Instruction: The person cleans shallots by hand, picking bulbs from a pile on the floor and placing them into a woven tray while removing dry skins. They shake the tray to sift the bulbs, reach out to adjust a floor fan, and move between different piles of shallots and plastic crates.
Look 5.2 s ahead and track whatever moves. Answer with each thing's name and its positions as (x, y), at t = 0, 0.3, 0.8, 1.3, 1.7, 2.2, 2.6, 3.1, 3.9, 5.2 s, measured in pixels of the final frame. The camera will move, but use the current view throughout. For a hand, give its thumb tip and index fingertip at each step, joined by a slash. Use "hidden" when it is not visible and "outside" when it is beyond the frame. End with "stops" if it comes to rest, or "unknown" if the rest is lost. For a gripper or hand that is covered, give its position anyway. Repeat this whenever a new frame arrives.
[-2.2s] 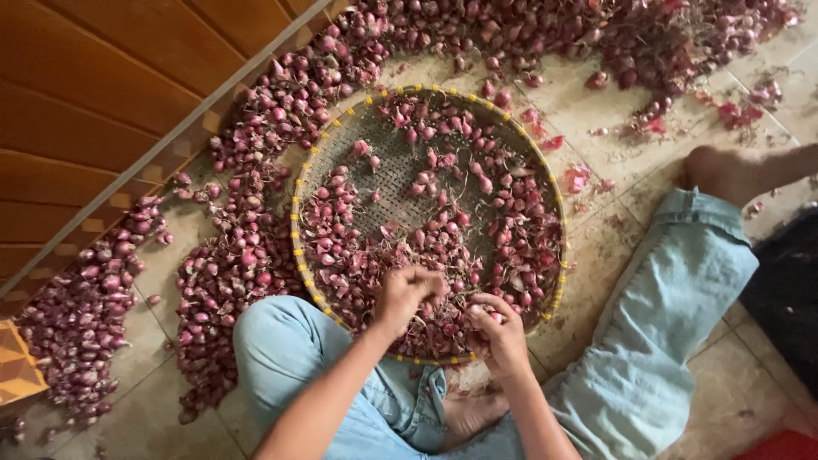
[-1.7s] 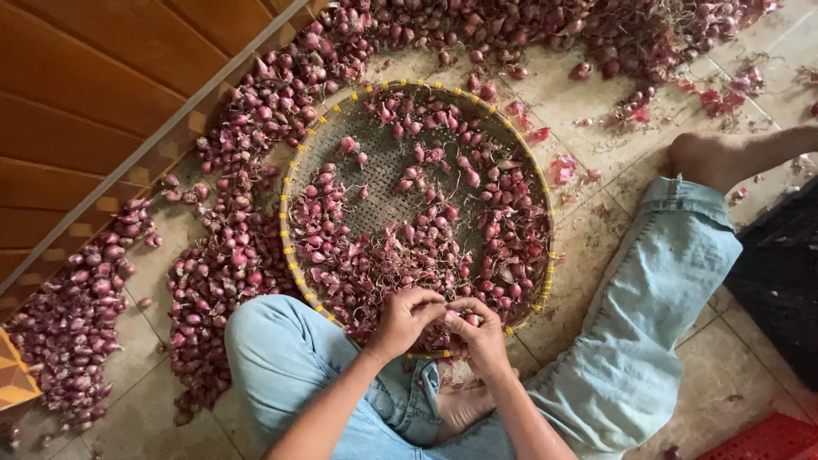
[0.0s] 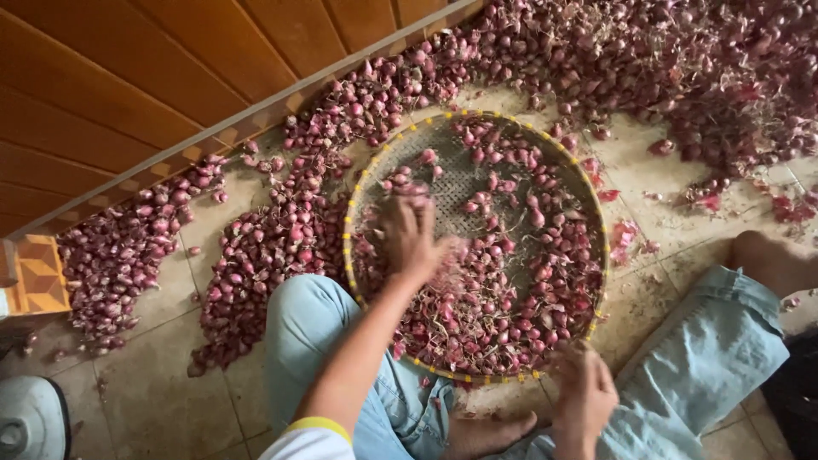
handful of shallots: hidden hidden hidden hidden hidden hidden hidden (462, 367) (500, 350) (487, 352)
left hand: (457, 236)/(429, 200) (500, 339)/(506, 294) (457, 276)/(475, 280) (427, 198)/(437, 194) (435, 196)/(442, 171) (419, 278)/(422, 268) (433, 282)/(440, 284) (465, 360)/(484, 340) (404, 299)/(406, 303) (445, 303)/(444, 298)
right hand: (584, 348)/(581, 341) (538, 342)/(547, 328) (467, 355)/(475, 322) (509, 325)/(504, 316) (549, 320)/(545, 312) (542, 322)/(550, 302) (529, 322)/(537, 313) (469, 346)/(461, 336) (502, 330)/(491, 331) (495, 333)/(481, 333)

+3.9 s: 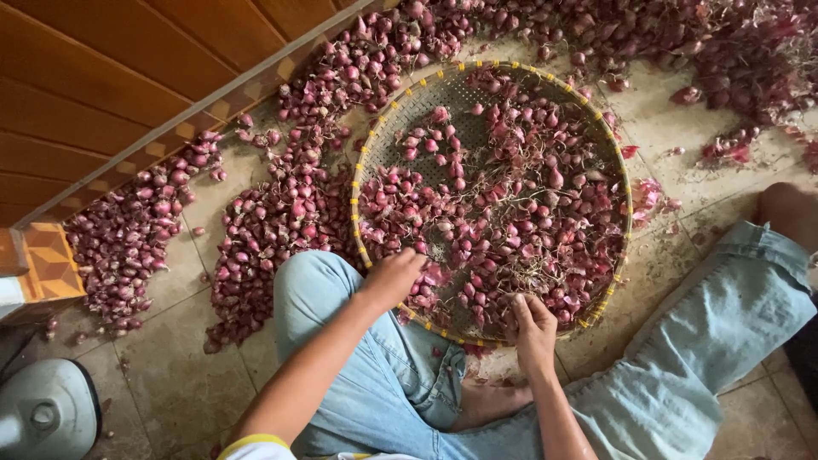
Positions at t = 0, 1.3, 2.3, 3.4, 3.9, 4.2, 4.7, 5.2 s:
handful of shallots: (515, 319) (502, 322) (573, 313) (501, 322) (510, 321) stops
left hand: (415, 271)/(418, 276) (457, 274)/(456, 269) (462, 236)/(459, 221) (497, 312)/(514, 299) (455, 196)/(424, 160) (513, 285)/(534, 273) (482, 234)/(461, 197) (447, 121)/(449, 132)
right hand: (517, 299)/(506, 301) (510, 302)/(496, 303) (588, 298)/(585, 290) (508, 304)/(502, 309) (515, 314)/(506, 305) (517, 309)/(510, 302) (522, 299)/(516, 311) (518, 299)/(508, 310)

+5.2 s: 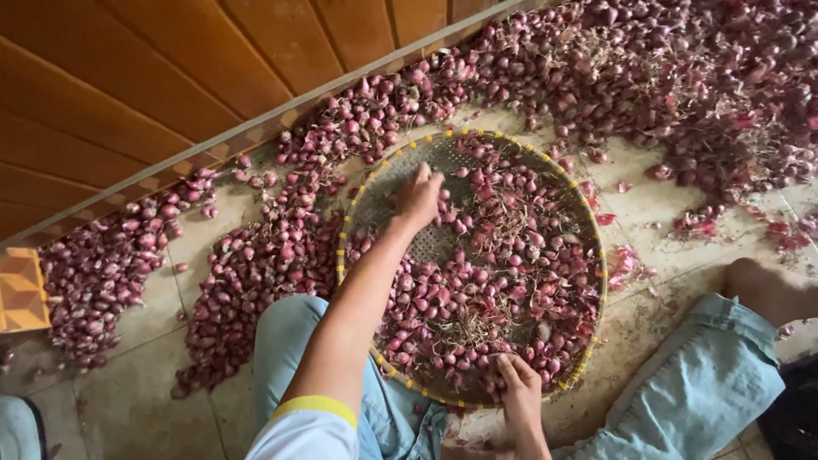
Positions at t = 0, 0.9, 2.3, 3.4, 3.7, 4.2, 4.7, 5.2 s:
handful of shallots: (496, 376) (478, 365) (509, 378) (468, 381) (544, 383) (555, 380) (573, 391) (475, 399)
left hand: (437, 177)/(439, 187) (479, 336)/(478, 346) (426, 312)/(436, 291) (473, 366)/(474, 352) (458, 328)/(460, 318) (445, 288)/(446, 268) (501, 378)/(507, 367) (483, 368)/(485, 369)
right hand: (500, 355)/(490, 366) (474, 362)/(480, 344) (521, 354)/(506, 355) (470, 371)/(470, 357) (569, 362)/(556, 355) (568, 366)/(578, 353) (610, 374)/(589, 380) (490, 375)/(485, 360)

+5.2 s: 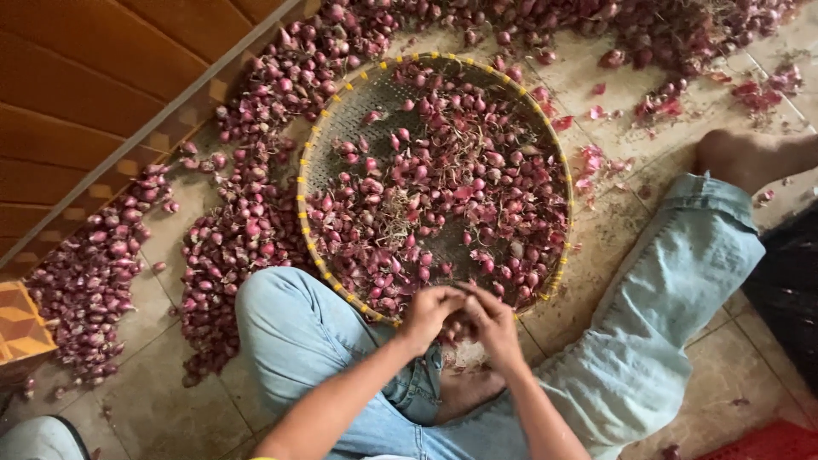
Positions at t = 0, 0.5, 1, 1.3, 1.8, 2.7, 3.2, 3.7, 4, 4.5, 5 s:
handful of shallots: (458, 326) (476, 324) (473, 322) (464, 319) (457, 320) (454, 319) (456, 321) (664, 408) hidden hidden hidden
left hand: (463, 297)/(466, 298) (453, 315)/(455, 299) (470, 317)/(469, 302) (449, 304)/(451, 297) (447, 298)/(443, 295) (443, 298)/(449, 295) (449, 303)/(456, 298) (470, 320)/(474, 315) (486, 305)/(488, 299) (522, 277)/(523, 278) (454, 312)/(465, 297)
right hand: (468, 301)/(462, 288) (483, 296)/(478, 314) (481, 294)/(479, 308) (477, 296)/(466, 299) (462, 301)/(455, 297) (442, 317)/(446, 297) (450, 314)/(457, 308) (696, 400)/(686, 409) unknown

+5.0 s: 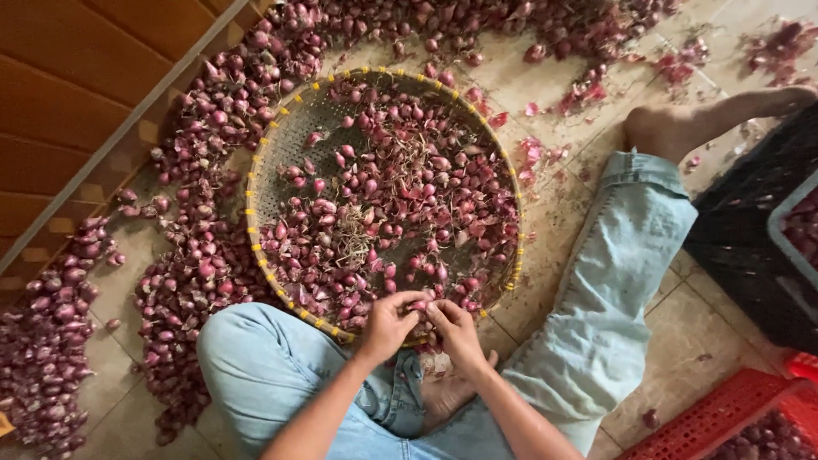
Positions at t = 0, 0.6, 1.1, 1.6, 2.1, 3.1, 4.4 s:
handful of purple shallots: (421, 308) (472, 290) (442, 303) (433, 314) (422, 311) hidden (416, 330)
left hand: (421, 317)/(428, 301) (415, 303)/(419, 300) (430, 308)/(430, 295) (430, 313)/(431, 306) (414, 309)/(412, 285) (413, 316)/(406, 301) (426, 334)/(418, 324)
right hand: (430, 305)/(426, 307) (459, 301)/(458, 298) (441, 301)/(436, 303) (436, 305)/(433, 298) (418, 321)/(415, 304) (416, 330)/(416, 309) (425, 322)/(420, 316)

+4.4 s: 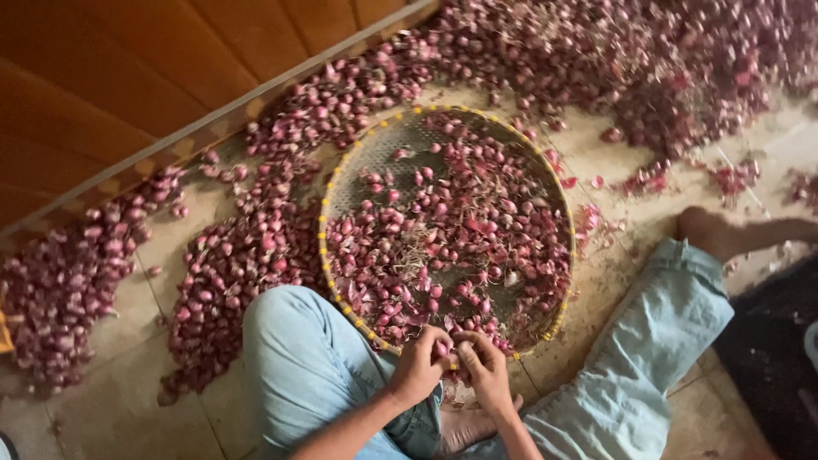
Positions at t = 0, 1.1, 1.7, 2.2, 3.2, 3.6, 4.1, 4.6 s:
handful of purple shallots: (447, 350) (437, 226) (443, 304) (434, 300) (437, 319) (453, 320) (518, 327) hidden
left hand: (455, 356)/(449, 344) (430, 293)/(434, 291) (439, 312)/(440, 289) (421, 288)/(435, 287) (429, 296)/(438, 290) (431, 301)/(439, 287) (438, 289)/(440, 284) (440, 303)/(443, 286)
right hand: (459, 344)/(453, 338) (433, 225)/(435, 218) (444, 295)/(442, 305) (441, 303)/(437, 290) (449, 309)/(437, 315) (456, 315)/(454, 300) (544, 312)/(523, 303) outside

